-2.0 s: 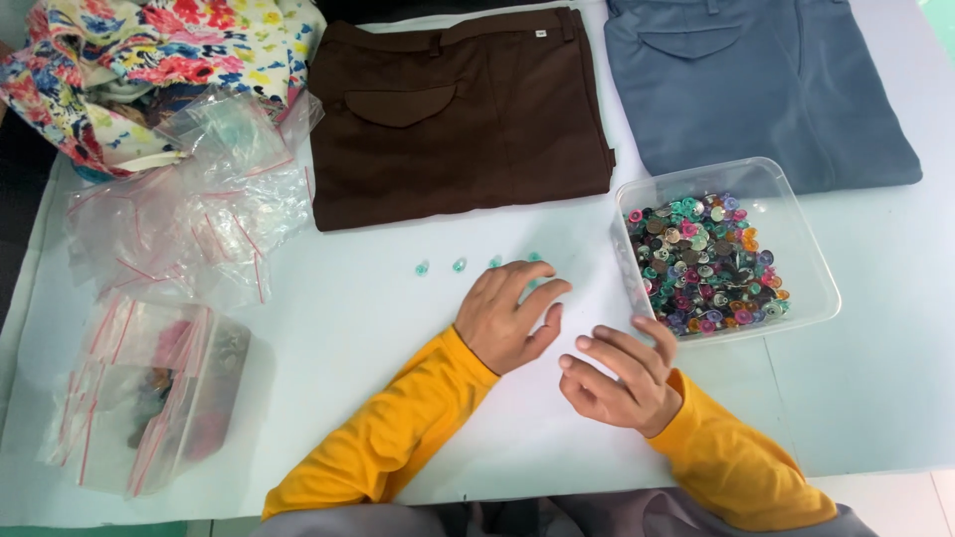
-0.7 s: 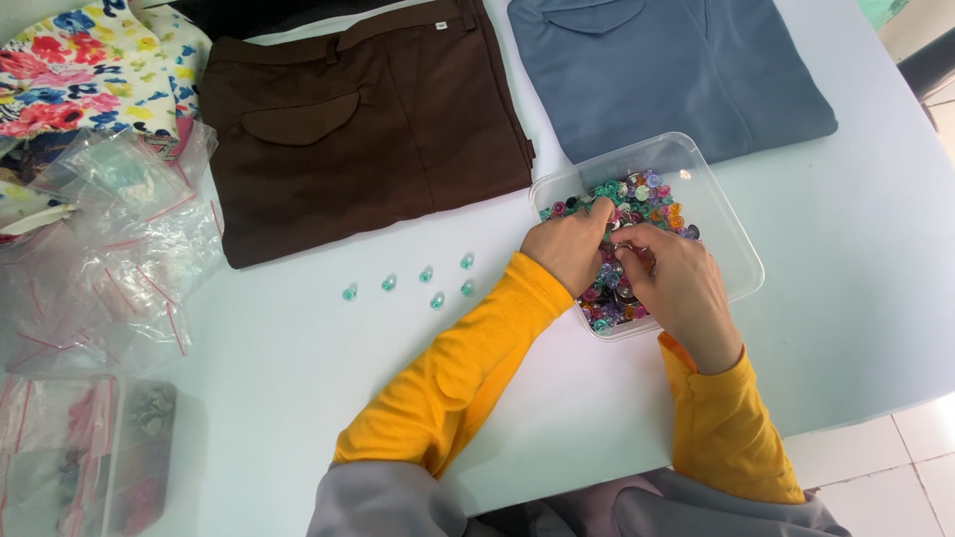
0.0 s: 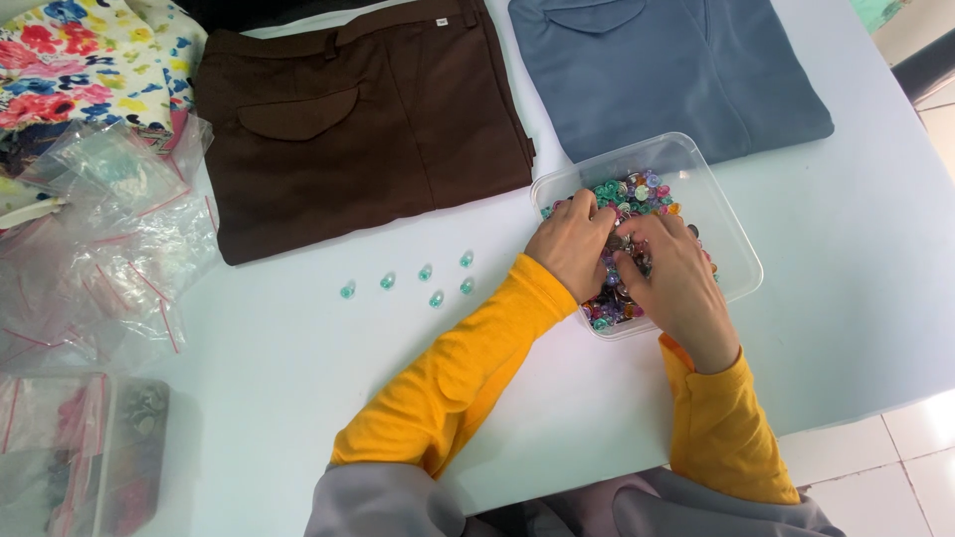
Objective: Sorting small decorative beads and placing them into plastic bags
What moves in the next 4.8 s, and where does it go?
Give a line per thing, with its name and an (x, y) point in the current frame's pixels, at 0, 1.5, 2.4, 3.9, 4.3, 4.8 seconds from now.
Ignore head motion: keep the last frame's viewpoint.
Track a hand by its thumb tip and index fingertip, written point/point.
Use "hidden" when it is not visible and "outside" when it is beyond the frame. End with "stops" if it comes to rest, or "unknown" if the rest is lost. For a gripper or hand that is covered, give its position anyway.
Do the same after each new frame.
teal bead: hidden (561, 265) (346, 327) (345, 322) stops
left hand: (598, 264)/(604, 236) (562, 268)/(571, 256) (344, 337)/(346, 324) (345, 332)/(338, 318) (347, 334)/(339, 316) (414, 367)/(403, 336)
right hand: (623, 263)/(620, 237) (640, 228)/(645, 204) (378, 321)/(372, 315) (437, 306)/(430, 288) (456, 294)/(444, 284) (445, 320)/(435, 303)

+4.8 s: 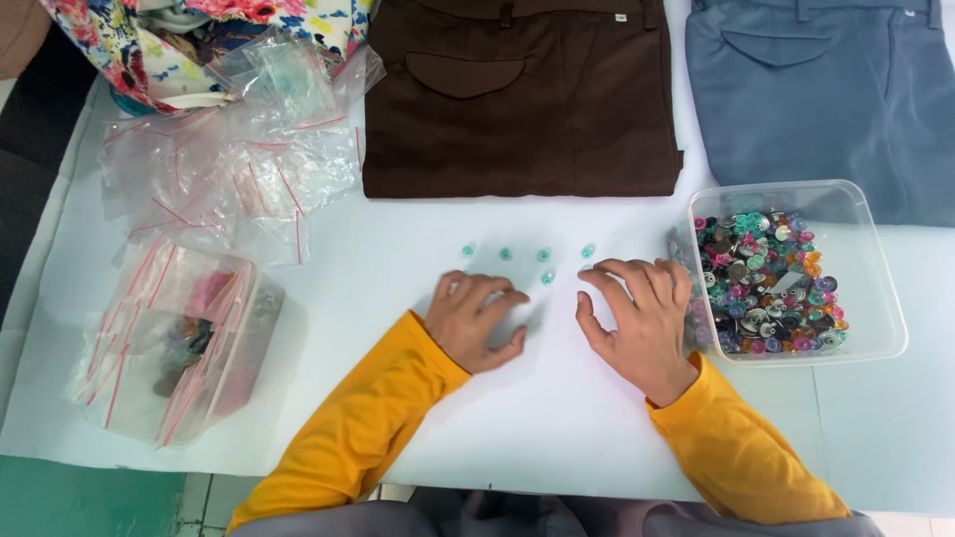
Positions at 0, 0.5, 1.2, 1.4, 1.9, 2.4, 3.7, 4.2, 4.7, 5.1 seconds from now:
teal bead: hidden hidden hidden hidden hidden (772, 230) (420, 271) (431, 277) (441, 271) (441, 271)
teal bead: hidden hidden hidden hidden hidden hidden (470, 248) (444, 245) stops
left hand: (523, 331)/(526, 298) (741, 290)/(767, 233) (711, 252)/(713, 248) (714, 263)/(718, 252) (774, 267)/(773, 233) (781, 242)/(778, 228) (423, 279)/(417, 263) (439, 281)/(426, 273) (396, 287)/(384, 264) (322, 284)/(311, 261)
right hand: (580, 292)/(579, 273) (763, 256)/(756, 220) (748, 265)/(747, 241) (773, 261)/(765, 243) (809, 255)/(792, 226) (834, 240)/(815, 195) (470, 256)/(470, 246) (436, 251)/(436, 243) (397, 260)/(395, 250) (311, 301)/(299, 268)

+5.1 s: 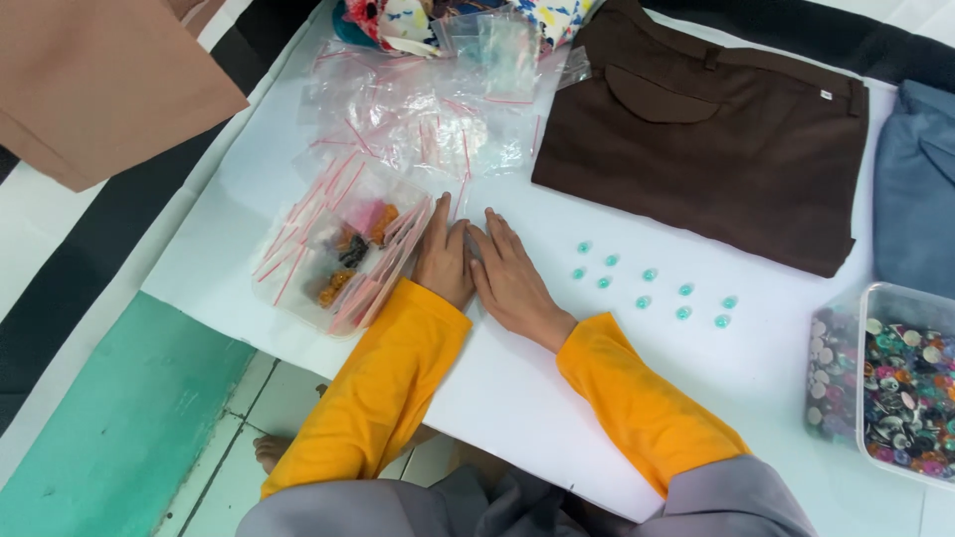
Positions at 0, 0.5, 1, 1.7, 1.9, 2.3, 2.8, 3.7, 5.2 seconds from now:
small clear zip bag: hidden hidden (517, 243) (637, 251) (650, 261) (646, 262) (632, 244) (641, 276) (573, 192)
left hand: (465, 246)/(465, 222) (470, 247)/(470, 217) (542, 281)/(542, 266) (637, 258)/(650, 254) (648, 273)/(656, 273) (653, 288)/(660, 291) (652, 293)/(647, 297) (650, 288)/(660, 252) (570, 183)/(583, 162)
right hand: (474, 258)/(469, 226) (467, 237)/(457, 207) (564, 283)/(549, 248) (664, 301)/(669, 273) (674, 292)/(690, 268) (669, 287)/(681, 273) (663, 296)/(663, 266) (650, 291)/(652, 284) (581, 285)/(567, 274)

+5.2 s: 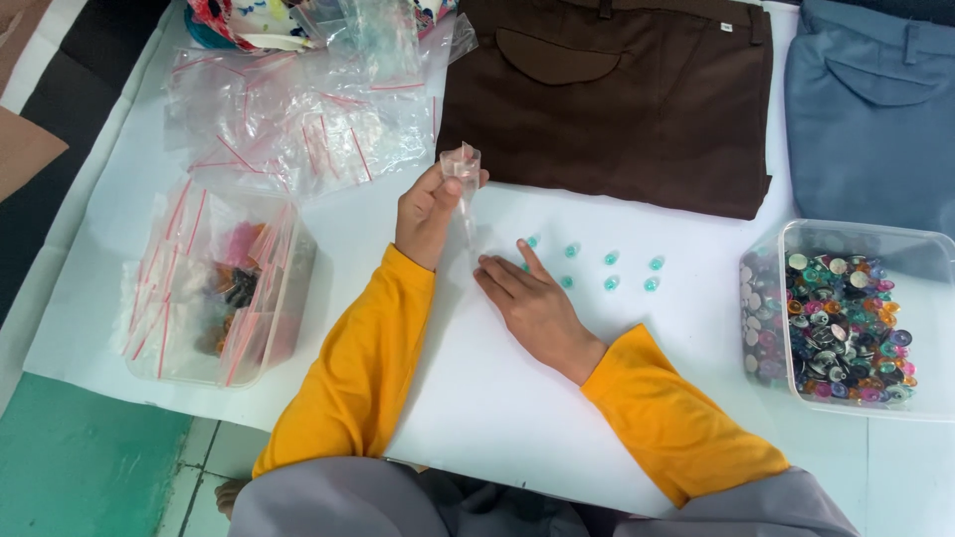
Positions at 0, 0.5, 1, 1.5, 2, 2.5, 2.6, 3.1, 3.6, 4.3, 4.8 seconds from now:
small clear zip bag: (463, 186) (499, 256) (534, 303) (528, 298) (541, 278) (473, 210) (481, 218) (514, 249) (548, 284) (502, 240) (525, 255)
teal bead: (531, 242) (531, 242) (531, 242) (531, 242) (531, 242) (531, 242) (537, 245) (573, 271) (560, 275) hidden hidden
teal bead: (571, 251) (571, 251) (571, 251) (571, 251) (571, 251) (571, 251) (571, 251) hidden hidden hidden (588, 277)
teal bead: (567, 282) (567, 282) (567, 282) (567, 282) (567, 282) (567, 282) (567, 282) (567, 282) hidden hidden (590, 278)
teal bead: hidden (555, 275) (553, 275) (544, 290) (537, 303) (479, 252) (484, 257) (506, 274) hidden hidden hidden
teal bead: hidden (555, 275) (554, 275) (545, 291) (538, 303) (479, 252) (485, 257) (507, 274) hidden hidden hidden
left hand: (454, 179)/(469, 151) (475, 218)/(546, 227) (526, 273)/(571, 290) (535, 262)/(565, 273) (536, 264)/(567, 246) (436, 183)/(479, 166) (446, 187)/(488, 171) (491, 222)/(529, 205) (544, 270)/(576, 248) (472, 194)/(517, 199) (507, 226)/(540, 219)
right hand: (493, 282)/(478, 273) (543, 277)/(547, 262) (570, 270)/(552, 258) (557, 281)/(556, 287) (556, 286)/(571, 292) (530, 286)/(519, 259) (540, 289)/(524, 271) (571, 280)/(564, 264) (572, 271)/(567, 249) (570, 297)/(556, 276) (584, 287)/(577, 272)

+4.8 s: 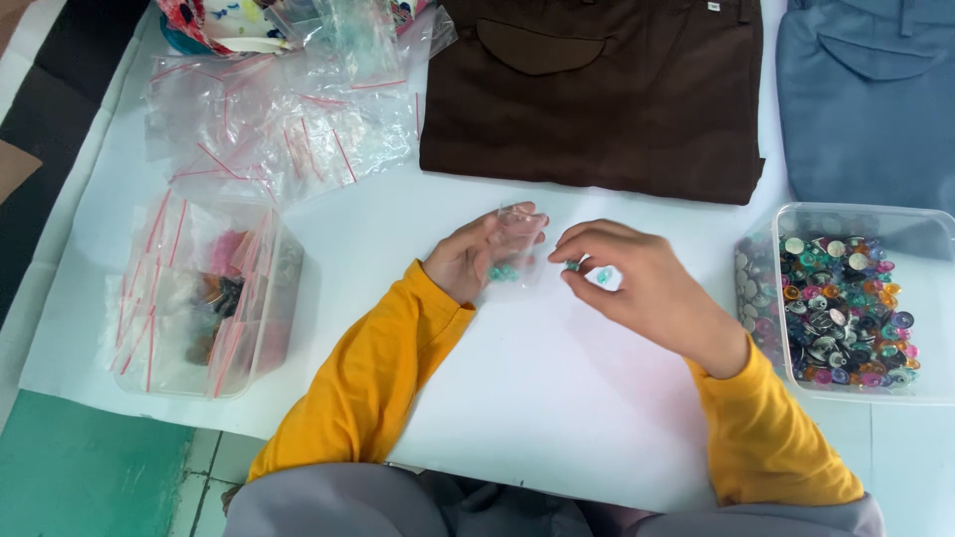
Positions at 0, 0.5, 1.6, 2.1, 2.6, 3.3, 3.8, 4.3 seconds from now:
small clear zip bag: (512, 246) (551, 283) (585, 262) (591, 266) (571, 224) (587, 267) (581, 236) (606, 214)
teal bead: (603, 276) (603, 276) (603, 276) (603, 276) (609, 265) (619, 248) hidden hidden
teal bead: (643, 278) (643, 278) (666, 238) hidden hidden hidden hidden hidden
left hand: (492, 217)/(526, 208) (544, 257)/(577, 246) (575, 231)/(609, 227) (580, 230)/(619, 231) (544, 184)/(587, 186) (582, 241)/(613, 236) (554, 193)/(600, 199) (564, 201)/(581, 180)
right hand: (567, 275)/(560, 261) (599, 265)/(576, 251) (661, 251)/(657, 226) (665, 236)/(645, 216) (644, 295)/(625, 293) (638, 247)/(611, 240) (629, 225)/(643, 184) (603, 234)/(608, 236)

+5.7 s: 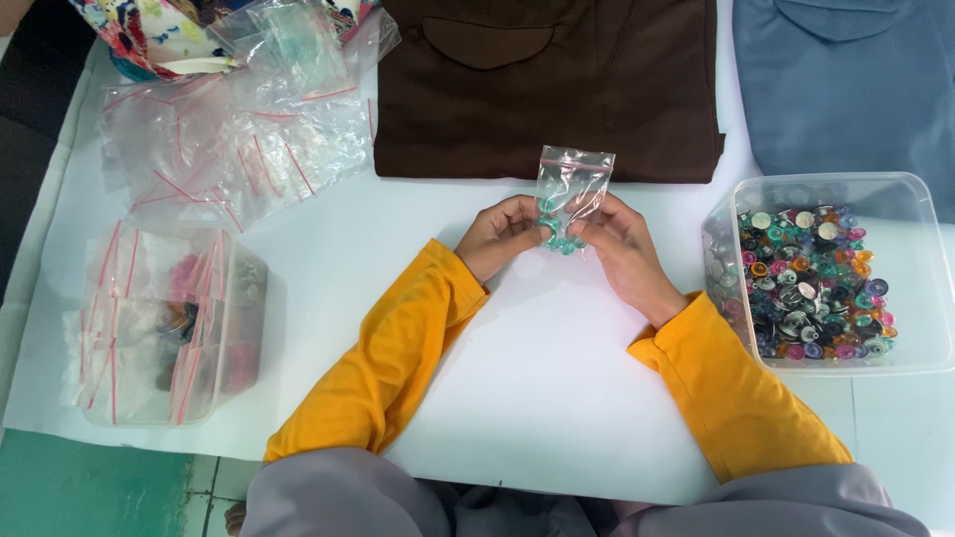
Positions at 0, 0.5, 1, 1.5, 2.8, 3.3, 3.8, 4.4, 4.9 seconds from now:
left hand: (551, 233)/(551, 214) (558, 248)/(556, 215) (554, 250)/(552, 211) (554, 234)/(555, 204) (553, 254)/(553, 212) (549, 236)/(548, 205) stops

